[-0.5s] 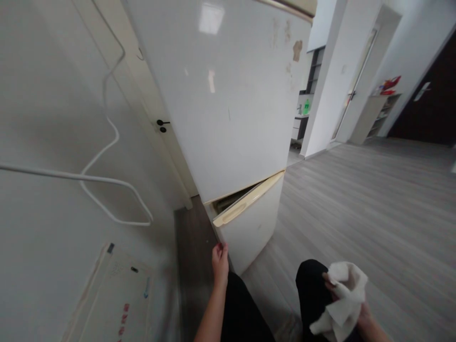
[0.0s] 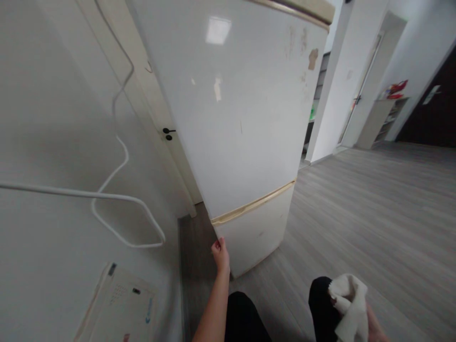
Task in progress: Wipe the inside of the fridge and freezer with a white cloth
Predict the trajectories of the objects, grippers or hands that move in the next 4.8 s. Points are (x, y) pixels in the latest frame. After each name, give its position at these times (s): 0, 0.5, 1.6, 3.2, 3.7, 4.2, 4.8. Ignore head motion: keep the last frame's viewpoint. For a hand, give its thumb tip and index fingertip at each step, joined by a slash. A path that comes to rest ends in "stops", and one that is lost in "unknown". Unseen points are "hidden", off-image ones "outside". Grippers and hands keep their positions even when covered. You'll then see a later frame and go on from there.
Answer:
white cloth: (351, 304) (316, 273) (278, 307) hidden hidden (308, 290) (305, 288)
left hand: (220, 238)/(219, 242) (263, 311)/(258, 310) (280, 308)/(272, 304) unknown
right hand: (353, 288)/(338, 294) (323, 258)/(315, 262) (285, 298)/(279, 300) unknown

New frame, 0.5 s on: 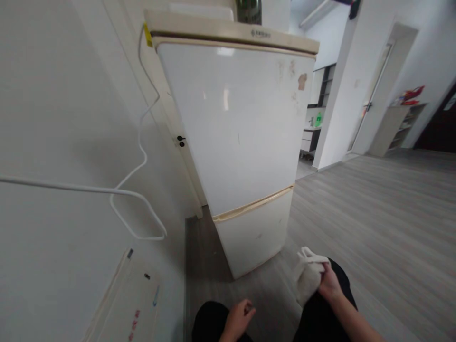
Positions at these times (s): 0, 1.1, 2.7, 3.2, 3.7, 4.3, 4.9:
white cloth: (309, 273) (271, 303) hidden hidden (302, 290) stops
left hand: (257, 306)/(253, 305) (272, 302)/(267, 300) unknown
right hand: (316, 259)/(308, 263) (278, 294)/(274, 298) unknown

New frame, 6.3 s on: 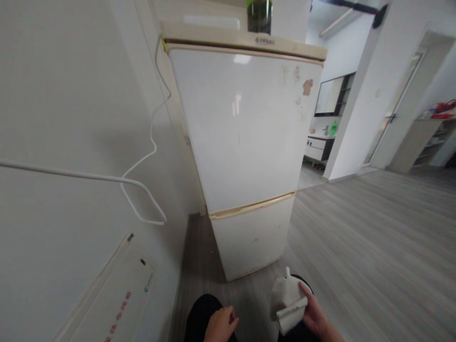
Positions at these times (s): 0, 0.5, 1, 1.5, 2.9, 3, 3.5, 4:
left hand: (235, 320)/(234, 323) (235, 320)/(234, 323) (235, 322)/(234, 323) (235, 321)/(234, 323) (236, 322)/(235, 323) (236, 314)/(236, 315) (215, 204)/(207, 203) (215, 204)/(209, 208)

